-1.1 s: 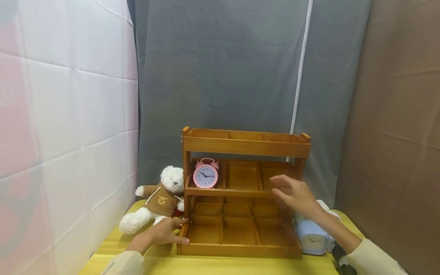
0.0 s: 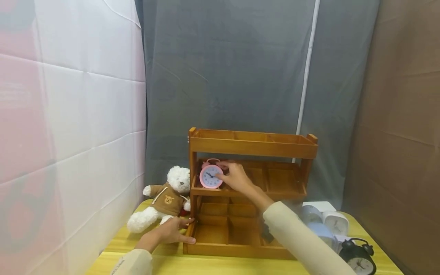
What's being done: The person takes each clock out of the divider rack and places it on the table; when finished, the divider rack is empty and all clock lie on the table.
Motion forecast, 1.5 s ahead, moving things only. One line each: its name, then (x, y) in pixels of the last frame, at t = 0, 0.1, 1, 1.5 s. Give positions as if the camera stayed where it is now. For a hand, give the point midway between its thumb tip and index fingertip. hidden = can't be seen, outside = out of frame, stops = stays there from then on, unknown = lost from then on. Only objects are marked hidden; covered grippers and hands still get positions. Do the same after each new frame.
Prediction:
pink twin-bell alarm clock: (211, 175) (212, 175) (213, 173) (227, 176)
right hand: (207, 169) (206, 170) (210, 168) (223, 170)

